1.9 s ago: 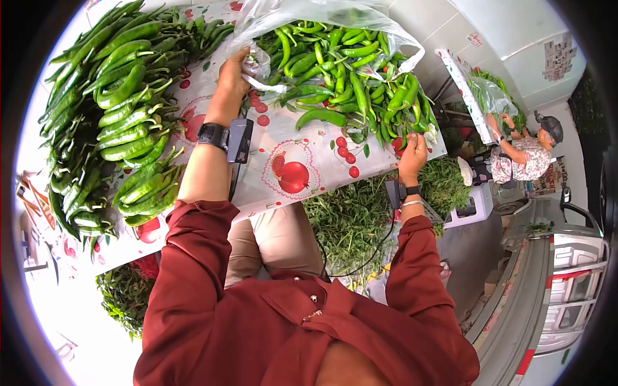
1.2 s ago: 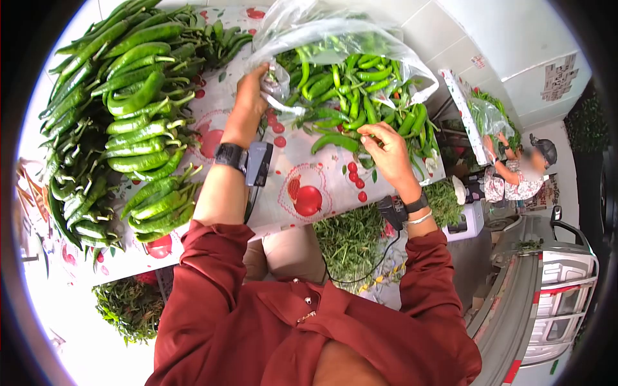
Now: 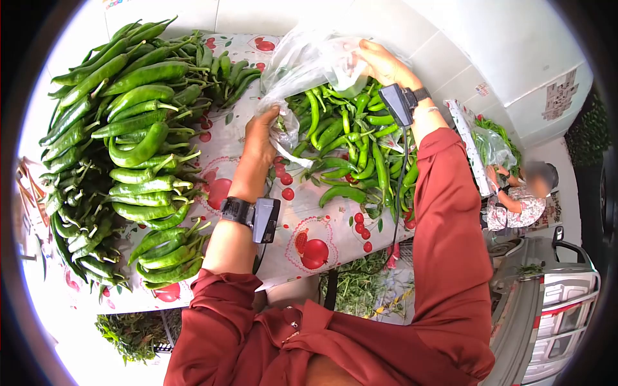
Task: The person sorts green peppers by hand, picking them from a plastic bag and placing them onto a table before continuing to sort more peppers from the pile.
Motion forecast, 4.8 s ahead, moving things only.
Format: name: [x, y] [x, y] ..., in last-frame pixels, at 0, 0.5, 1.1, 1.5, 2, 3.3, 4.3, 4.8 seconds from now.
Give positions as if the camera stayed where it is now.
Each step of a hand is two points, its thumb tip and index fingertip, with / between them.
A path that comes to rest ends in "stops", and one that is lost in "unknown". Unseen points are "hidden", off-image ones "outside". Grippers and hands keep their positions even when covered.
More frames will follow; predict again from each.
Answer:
clear plastic bag: [319, 64] [327, 62] [349, 56] [347, 67] [343, 69] [323, 71] [338, 67] [339, 64]
long green pepper: hidden hidden hidden hidden hidden hidden [331, 109] [281, 91]
left hand: [276, 107]/[279, 103] [276, 106]/[279, 103] [273, 106]/[277, 104] [272, 105]/[277, 103] [269, 104]/[273, 102] [271, 105]/[276, 102] [275, 104]/[280, 100] [289, 108]/[295, 106]
right hand: [348, 49]/[339, 47] [319, 92]/[317, 84] [313, 95]/[311, 74] [331, 111]/[323, 93] [362, 143]/[347, 119] [341, 52]/[336, 47] [347, 134]/[349, 137] [295, 114]/[302, 109]

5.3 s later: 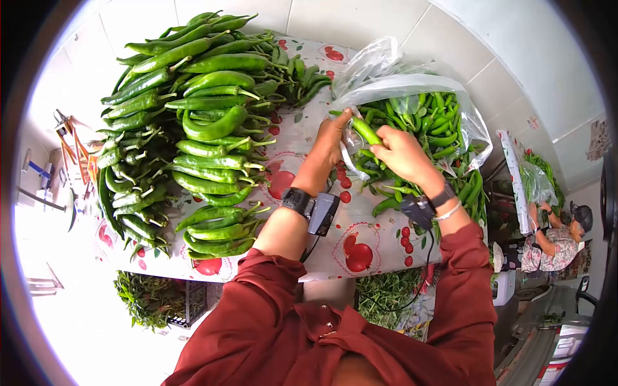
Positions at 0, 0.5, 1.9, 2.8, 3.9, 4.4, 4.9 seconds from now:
clear plastic bag: [398, 85] [396, 85] [402, 86] [402, 86] [417, 91] [413, 88] [410, 88]
long green pepper: [363, 129] [356, 65] hidden hidden hidden hidden hidden
small green pepper: hidden hidden hidden [394, 126] [480, 222] [483, 207] hidden
left hand: [348, 110]/[355, 114] [336, 108]/[343, 111] [332, 106]/[337, 106] stops
right hand: [373, 149]/[383, 146] [372, 78]/[374, 74] [394, 124]/[391, 120] [406, 133]/[405, 122] [477, 229]/[474, 228] [477, 222]/[478, 218] [425, 156]/[422, 149]

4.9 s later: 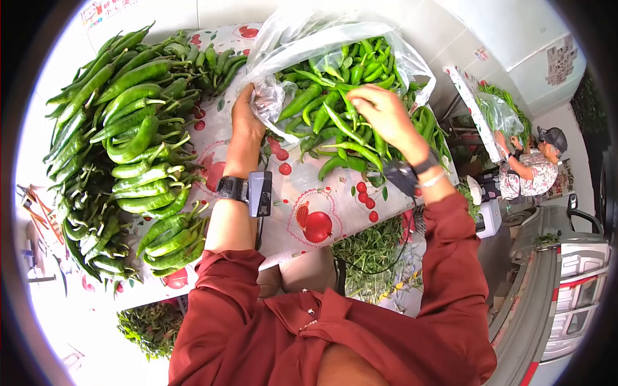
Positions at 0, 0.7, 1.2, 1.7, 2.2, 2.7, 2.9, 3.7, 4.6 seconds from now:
clear plastic bag: [328, 41] [326, 40] [324, 36] [320, 40] [314, 43] [336, 34] [339, 35] [332, 39] [337, 36]
thick green pepper: [301, 101] [301, 107] [300, 44] [248, 83] [292, 89] [198, 34] [173, 49] [186, 54] hidden
left hand: [250, 84]/[261, 80] [251, 84]/[260, 79] [259, 81]/[268, 77] [273, 80]/[279, 80] [255, 81]/[262, 84] [258, 82]/[265, 85] [260, 88]/[266, 86] [257, 82]/[265, 81] [257, 83]/[265, 84]
right hand: [356, 103]/[352, 98] [326, 107]/[312, 92] [309, 69]/[314, 54] [288, 98]/[288, 85] [335, 102]/[332, 91] [206, 37]/[209, 45] [178, 42]/[181, 50] [191, 56]/[197, 46] [245, 38]/[244, 47]

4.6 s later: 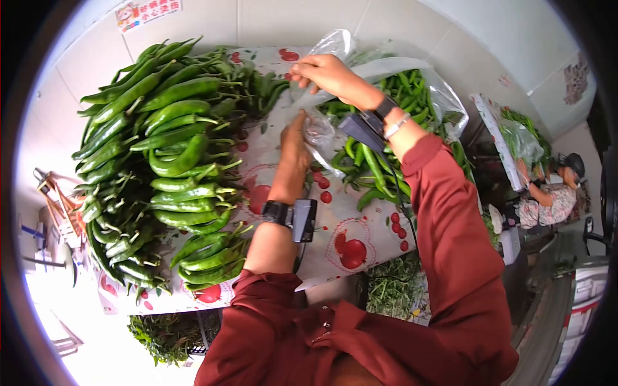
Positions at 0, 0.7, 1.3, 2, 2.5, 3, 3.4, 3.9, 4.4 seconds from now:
clear plastic bag: [379, 69] [359, 71] [369, 71] [363, 69] [364, 71] [359, 75] [375, 67] [381, 68] [372, 71]
slender green pepper: hidden [366, 120] [365, 121] [371, 77] [302, 108] [329, 117] [261, 49] hidden hidden
left hand: [301, 110]/[308, 112] [293, 103]/[300, 105] [294, 105]/[302, 107] [301, 106]/[309, 104] [310, 109]/[318, 110] [304, 113]/[307, 111] [305, 113]/[311, 113] [311, 118]/[314, 121] [303, 111]/[308, 114]
right hand: [296, 66]/[293, 75] [385, 68]/[385, 51] [366, 119]/[373, 119] [403, 98]/[394, 103] [334, 126]/[335, 126] [372, 125]/[373, 127] [278, 53]/[285, 58] [258, 74]/[254, 62] [404, 106]/[397, 99]

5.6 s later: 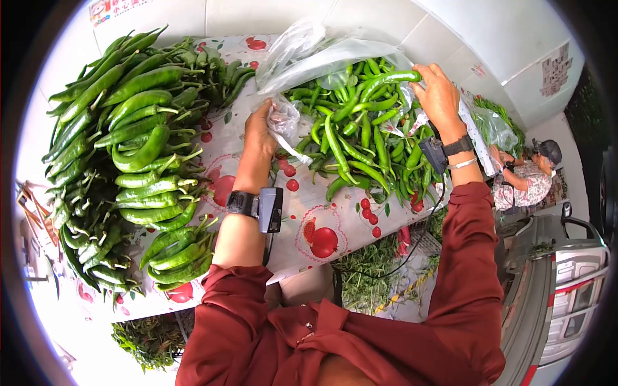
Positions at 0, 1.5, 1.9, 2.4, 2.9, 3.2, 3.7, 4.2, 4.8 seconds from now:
long curved green pepper: [388, 79] [322, 55] [276, 94] [297, 110] [306, 113] [315, 113] [330, 102] [311, 118] [290, 46]
left hand: [267, 99]/[272, 100] [270, 95]/[279, 92] [280, 98]/[288, 99] [278, 96]/[284, 95] [275, 97]/[279, 96] [284, 98]/[280, 94] [277, 99]/[276, 95] [277, 106]/[279, 90] [273, 106]/[272, 98]
right hand: [415, 84]/[417, 69] [341, 90]/[345, 95] [300, 107]/[297, 93] [310, 131]/[317, 116] [318, 143]/[326, 146] [325, 138]/[330, 144] [351, 127]/[350, 136] [337, 132]/[333, 147] [307, 76]/[308, 81]

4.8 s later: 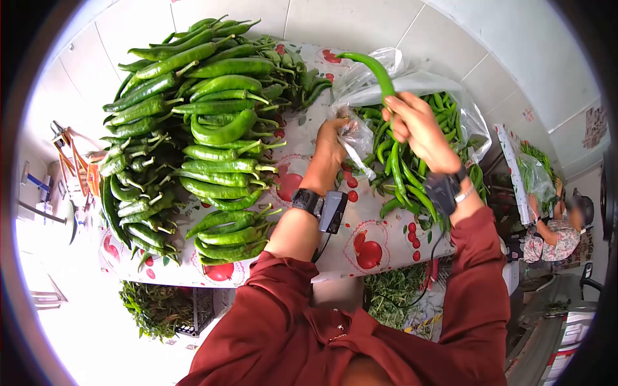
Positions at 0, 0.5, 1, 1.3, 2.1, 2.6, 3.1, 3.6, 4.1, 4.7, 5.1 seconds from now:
clear plastic bag: [406, 85] [416, 84] [426, 86] [416, 88] [388, 94] [384, 98] [410, 96] [405, 98] stops
long curved green pepper: [379, 70] [283, 52] hidden hidden hidden hidden hidden hidden hidden hidden hidden
straight green pepper: hidden hidden hidden [435, 180] [435, 180] [435, 180] [435, 180] [439, 167] [442, 163] [452, 173] [488, 185]
left hand: [347, 120]/[347, 112] [340, 107]/[347, 106] [342, 118]/[347, 111] [346, 119]/[346, 110] [340, 116]/[341, 111] [340, 114]/[341, 110] [345, 117]/[346, 112] stops
right hand: [390, 100]/[389, 105] [288, 57]/[296, 61] [315, 62]/[314, 55] [400, 180]/[404, 194] [405, 232]/[410, 241] [404, 232]/[408, 241] [448, 187]/[449, 187] [433, 180]/[441, 176] [443, 176]/[444, 166] [455, 178]/[450, 170] [488, 191]/[487, 187]

